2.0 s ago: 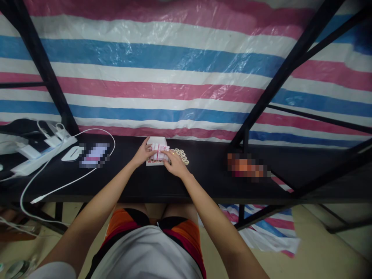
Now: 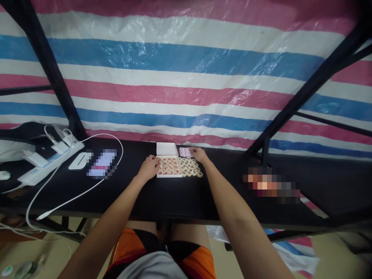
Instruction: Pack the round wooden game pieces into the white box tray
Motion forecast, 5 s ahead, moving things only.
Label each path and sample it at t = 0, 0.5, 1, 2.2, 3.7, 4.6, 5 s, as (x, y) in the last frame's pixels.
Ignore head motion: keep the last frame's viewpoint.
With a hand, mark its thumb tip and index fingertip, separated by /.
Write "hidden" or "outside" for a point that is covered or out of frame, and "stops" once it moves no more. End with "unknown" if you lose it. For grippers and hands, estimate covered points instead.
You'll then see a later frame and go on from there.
left hand: (159, 164)/(162, 161) (159, 163)/(160, 160) (161, 165)/(163, 161) (164, 168)/(164, 165) (162, 164)/(161, 162) (153, 158)/(152, 160) (153, 160)/(153, 162)
right hand: (193, 152)/(189, 150) (198, 155)/(196, 154) (197, 155)/(194, 153) (172, 171)/(170, 172) (170, 173)/(171, 174) (205, 161)/(202, 161) (205, 162)/(202, 161)

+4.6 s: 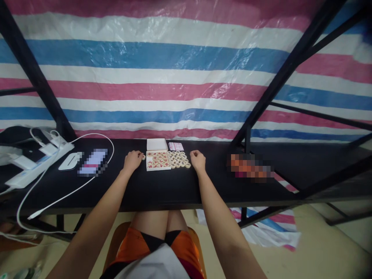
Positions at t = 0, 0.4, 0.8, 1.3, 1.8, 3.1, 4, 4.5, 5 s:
round wooden piece with red marking: hidden hidden hidden hidden (149, 159) (141, 162) (143, 162) stops
left hand: (143, 154)/(142, 156) (143, 156)/(143, 158) (151, 156)/(151, 155) (152, 158)/(153, 158) (153, 159)/(153, 160) (142, 155)/(141, 159) (143, 154)/(144, 155) (145, 163)/(146, 157) (145, 163)/(145, 157)

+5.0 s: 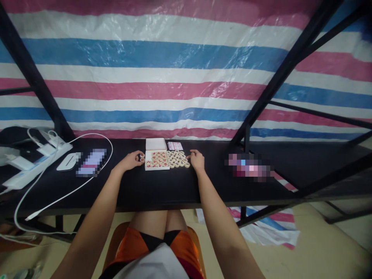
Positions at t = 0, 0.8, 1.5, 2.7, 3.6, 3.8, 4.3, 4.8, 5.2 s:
round wooden piece with red marking: (149, 165) (149, 165) (149, 165) (149, 165) (149, 165) (149, 165) (147, 163) (139, 156) (136, 163)
left hand: (143, 163)/(144, 157) (152, 162)/(150, 160) (134, 157)/(132, 156) (144, 166)/(139, 166) (153, 167)/(153, 167) (153, 168)/(151, 167) (152, 166)/(149, 166) (145, 159)/(143, 159) (137, 162)/(132, 164)

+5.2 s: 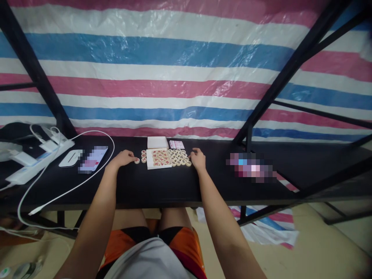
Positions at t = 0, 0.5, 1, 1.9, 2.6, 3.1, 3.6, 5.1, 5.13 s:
left hand: (138, 160)/(134, 162) (145, 162)/(138, 166) (148, 160)/(142, 163) (158, 160)/(159, 161) (158, 161)/(158, 163) (159, 160)/(159, 160) (135, 151)/(138, 151) (142, 153)/(144, 152) (142, 154)/(144, 152)

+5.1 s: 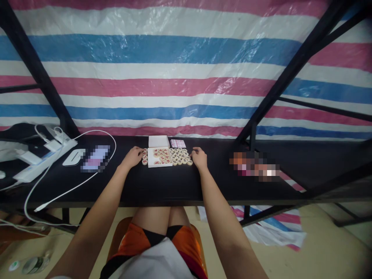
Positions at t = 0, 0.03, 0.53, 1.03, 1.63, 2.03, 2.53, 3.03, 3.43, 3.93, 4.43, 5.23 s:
round wooden piece with red marking: hidden hidden hidden hidden hidden hidden hidden (153, 159) (144, 152) (136, 155) stops
left hand: (143, 152)/(146, 151) (143, 153)/(146, 151) (144, 153)/(145, 151) (138, 152)/(142, 151) (150, 154)/(152, 154) (153, 159)/(154, 161) (157, 162)/(155, 164) (157, 162)/(156, 163) (147, 153)/(146, 151) (137, 153)/(135, 155) (144, 150)/(142, 151) (157, 159)/(157, 162)
right hand: (194, 152)/(193, 148) (194, 152)/(193, 148) (194, 152)/(192, 148) (195, 150)/(193, 146) (155, 166)/(156, 164) (156, 166)/(156, 163) (157, 166)/(157, 163) (156, 166)/(156, 162) (158, 164)/(158, 160) (160, 163)/(161, 163) stops

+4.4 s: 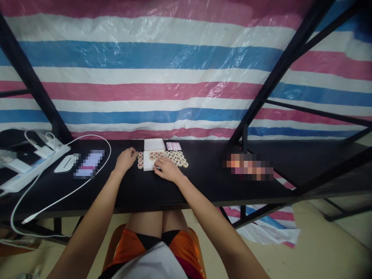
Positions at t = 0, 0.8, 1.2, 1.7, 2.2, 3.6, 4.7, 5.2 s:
round wooden piece with red marking: hidden hidden hidden hidden (156, 161) (154, 161) (134, 163) hidden
left hand: (139, 154)/(137, 155) (152, 163)/(152, 166) (152, 163)/(152, 166) (154, 163)/(154, 165) (156, 164)/(155, 166) (156, 161)/(154, 159) (138, 160)/(136, 159) (150, 160)/(150, 161)
right hand: (154, 168)/(155, 168) (155, 166)/(155, 167) (156, 166)/(156, 167) (156, 167)/(155, 167) (161, 164)/(159, 166) (156, 165)/(156, 163) stops

